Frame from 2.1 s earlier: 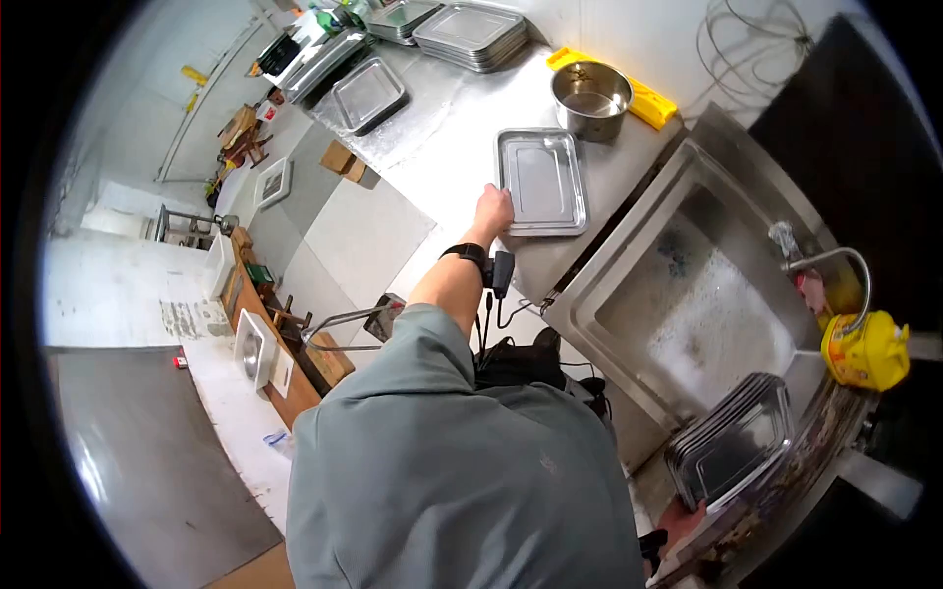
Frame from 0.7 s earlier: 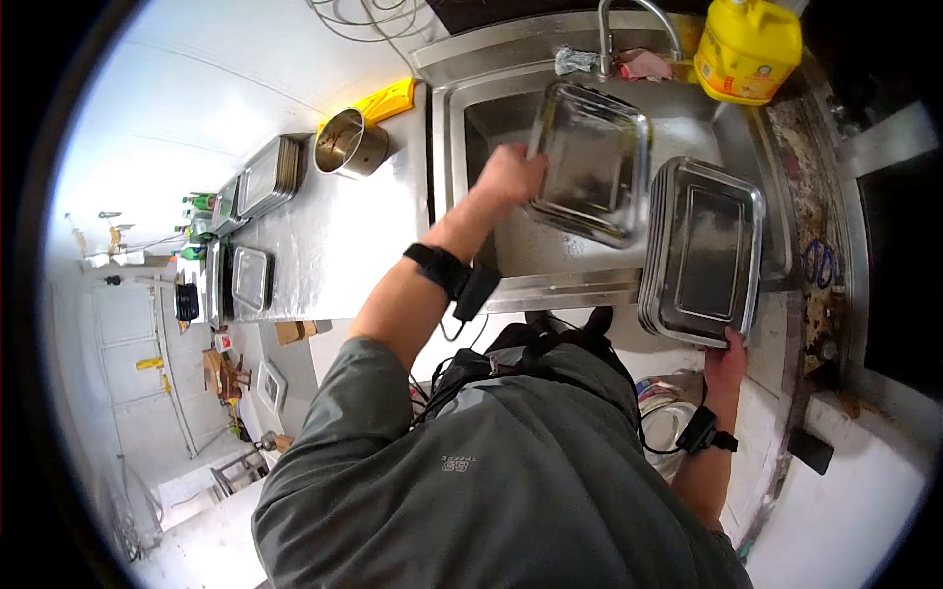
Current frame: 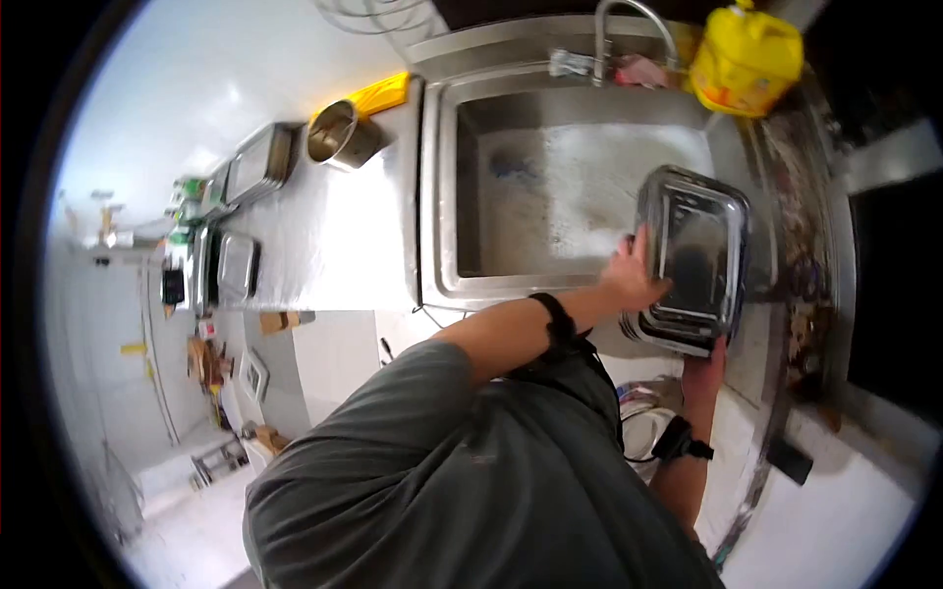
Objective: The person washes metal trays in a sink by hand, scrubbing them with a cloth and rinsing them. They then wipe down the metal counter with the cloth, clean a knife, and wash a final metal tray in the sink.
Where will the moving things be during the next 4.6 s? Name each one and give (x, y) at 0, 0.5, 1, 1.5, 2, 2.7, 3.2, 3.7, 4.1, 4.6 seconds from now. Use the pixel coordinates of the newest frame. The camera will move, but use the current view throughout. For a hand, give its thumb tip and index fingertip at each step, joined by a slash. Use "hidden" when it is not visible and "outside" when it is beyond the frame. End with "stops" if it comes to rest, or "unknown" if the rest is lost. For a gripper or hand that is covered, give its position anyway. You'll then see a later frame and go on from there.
small shiny metal tray: (695, 253) (677, 245) (476, 213) (382, 198) (375, 189) stops
stack of metal trays: (690, 265) (675, 261) (485, 217) (391, 200) (382, 192) stops
left hand: (667, 278)/(640, 223) (647, 270)/(619, 246) (468, 254)/(446, 256) (396, 226)/(388, 251) (457, 187)/(484, 193) (410, 261)/(414, 260) (278, 336)/(286, 333) (242, 326)/(249, 329) (238, 303)/(244, 307) (241, 296)/(247, 301)
right hand: (724, 335)/(713, 319) (707, 334)/(702, 315) (573, 217)/(564, 209) (441, 166)/(443, 158) (467, 187)/(455, 199) (569, 204)/(575, 191) (298, 259)/(302, 243) (247, 245)/(250, 234) stops

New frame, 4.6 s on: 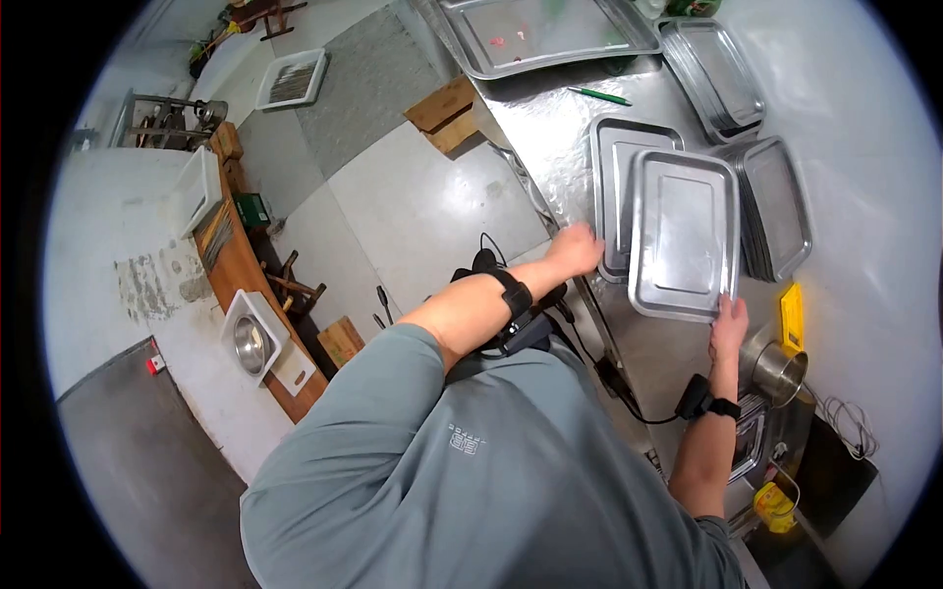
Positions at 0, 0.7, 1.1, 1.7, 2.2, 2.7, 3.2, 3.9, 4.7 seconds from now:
rectangular metal tray: (684, 234) (739, 292) (741, 286) (757, 331) (735, 309) (724, 265) (726, 297) (747, 445) (708, 547)
rectangular metal tray: (625, 191) (645, 205) (680, 231) (744, 301) (709, 274) (699, 256) (715, 286) (726, 425) (710, 520)
shiny ridged metal tray: hidden hidden (642, 199) (642, 199) (642, 199) (642, 199) (642, 199) (644, 205) (758, 448)
left hand: (600, 237)/(588, 242) (599, 235)/(587, 227) (642, 271)/(633, 248) (711, 346)/(706, 332) (682, 313)/(683, 302) (658, 282)/(656, 253) (678, 307)/(678, 276) (608, 233)/(585, 212) (745, 446)/(739, 440)
right hand: (723, 293)/(719, 294) (748, 356)/(742, 357) (749, 351)/(742, 351) (748, 396)/(740, 393) (724, 373)/(722, 373) (720, 340)/(718, 341) (713, 365)/(727, 344) (689, 481)/(702, 479) (668, 556)/(675, 554)

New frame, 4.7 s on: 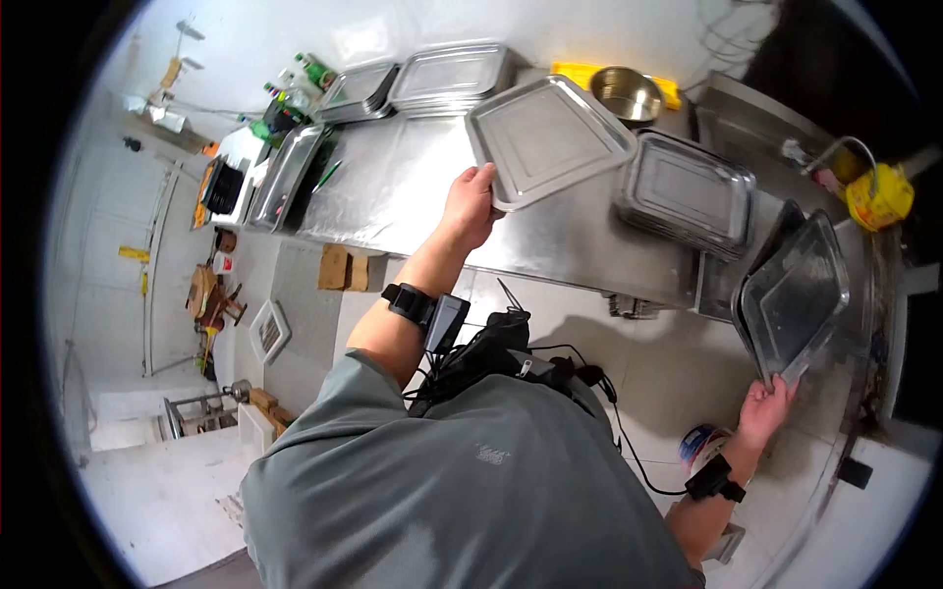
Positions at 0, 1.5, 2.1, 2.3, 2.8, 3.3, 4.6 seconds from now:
rectangular metal tray: (799, 297) (829, 265) (810, 260) (806, 253) (796, 250) (771, 266) (767, 231)
rectangular metal tray: (768, 274) (810, 261) (794, 257) (788, 258) (780, 252) (755, 273) hidden
shiny ridged metal tray: (550, 141) (794, 241) (763, 239) (758, 231) (751, 232) (755, 232) hidden
blue cloth: hidden hidden (725, 204) (725, 204) (725, 204) (725, 204) (799, 241)
left hand: (491, 160)/(502, 167) (793, 254)/(785, 253) (765, 259)/(756, 255) (752, 252)/(745, 251) (752, 271)/(749, 267) (738, 235)/(727, 224) (813, 245)/(807, 247)
right hand: (778, 373)/(792, 361) (849, 298)/(848, 292) (830, 296)/(829, 290) (825, 279)/(824, 271) (813, 279)/(814, 275) (790, 296)/(789, 293) (805, 258)/(808, 258)

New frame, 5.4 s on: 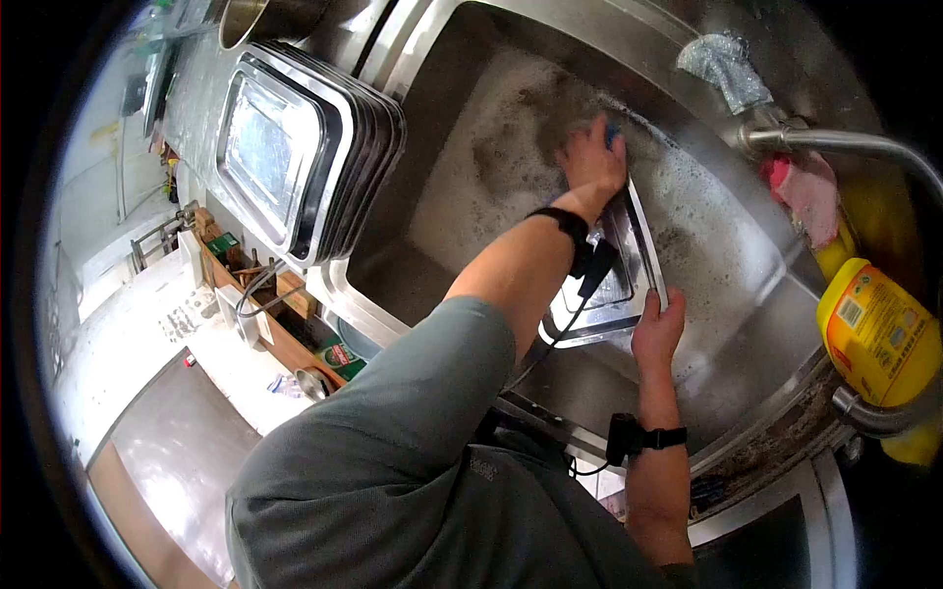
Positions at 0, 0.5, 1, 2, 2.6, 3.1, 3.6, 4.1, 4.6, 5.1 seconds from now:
rectangular metal tray: (604, 268) (591, 248) (579, 235) (598, 247) (610, 253) (624, 232) (612, 201) (617, 252) (645, 302) (326, 427)
blue cloth: (604, 141) (617, 256) (592, 285) (614, 180) (488, 253) (502, 272) (507, 282) (640, 309) (547, 239) (490, 303)
left hand: (615, 136)/(601, 119) (669, 276)/(672, 244) (624, 335)/(647, 308) (622, 183)/(622, 170) (496, 228)/(491, 228) (513, 256)/(500, 246) (513, 264)/(498, 256) (624, 315)/(635, 286) (545, 210)/(540, 206) (492, 284)/(497, 265)
right hand: (653, 289)/(660, 290) (688, 279)/(663, 261) (659, 281)/(645, 272) (637, 302)/(645, 282) (643, 337)/(631, 311) (660, 313)/(654, 279) (659, 252)/(690, 245) (683, 290)/(670, 283) (699, 377)/(692, 378) (532, 523)/(577, 514)

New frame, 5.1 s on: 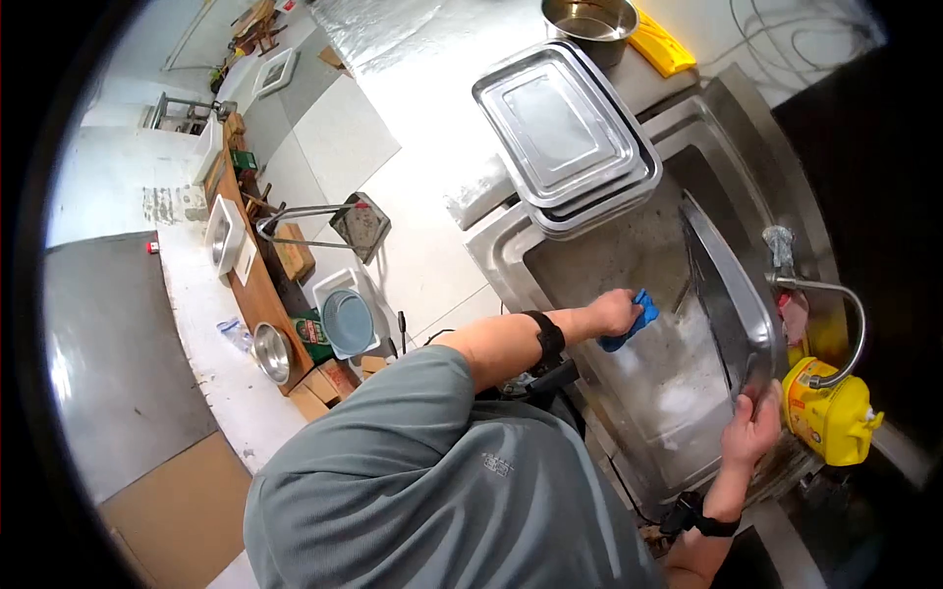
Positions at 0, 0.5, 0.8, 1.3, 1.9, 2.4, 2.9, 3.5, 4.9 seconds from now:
stack of metal trays: (570, 143) (570, 143) (570, 143) (563, 143) (507, 123) stops
rectangular metal tray: (732, 305) (558, 154) (570, 127) (557, 135) (504, 105) stops
blue cloth: (631, 320) (625, 324) (619, 319) (613, 319) (610, 319) (648, 351) (687, 343) (697, 368) (676, 299)
left hand: (641, 307)/(634, 299) (636, 310)/(632, 302) (627, 303)/(620, 297) (623, 306)/(615, 302) (630, 289)/(628, 284) (658, 294)/(652, 280) (631, 228)/(630, 218) (633, 255)/(627, 245) (659, 264)/(645, 264)
right hand: (749, 385)/(753, 390) (618, 241)/(618, 230) (631, 207)/(628, 185) (634, 180)/(646, 157) (613, 188)/(624, 181) (650, 337)/(648, 344) (700, 331)/(690, 329) (697, 366)/(706, 365) (681, 314)/(685, 304)

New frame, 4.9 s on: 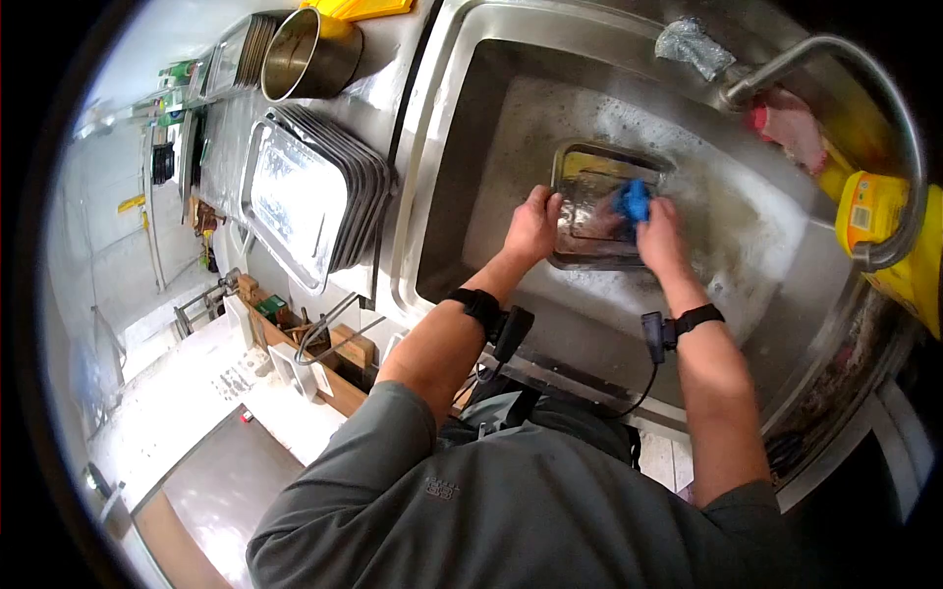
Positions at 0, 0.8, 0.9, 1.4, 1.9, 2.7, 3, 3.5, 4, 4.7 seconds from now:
shiny ridged metal tray: (607, 206) (616, 204) (617, 209) (617, 209) (627, 203) (678, 208) (637, 233) (639, 217) (636, 227) (646, 217)
blue cloth: (632, 203) (586, 208) (581, 228) (656, 234) (638, 162) (713, 264) (751, 268) (665, 260) (604, 164) (637, 237)
left hand: (560, 192)/(550, 200) (558, 177)/(566, 192) (554, 176)/(560, 191) (557, 173)/(558, 181) (575, 168)/(574, 179) (608, 212)/(592, 206) (554, 263)/(561, 248) (558, 205)/(575, 210) (572, 213)/(585, 235) (590, 196)/(604, 222)
right hand: (649, 217)/(649, 201) (575, 231)/(574, 217) (577, 250)/(572, 239) (678, 233)/(678, 223) (635, 169)/(641, 158) (722, 263)/(729, 249) (745, 269)/(757, 269) (676, 275)/(675, 259) (616, 184)/(614, 164) (635, 263)/(646, 235)

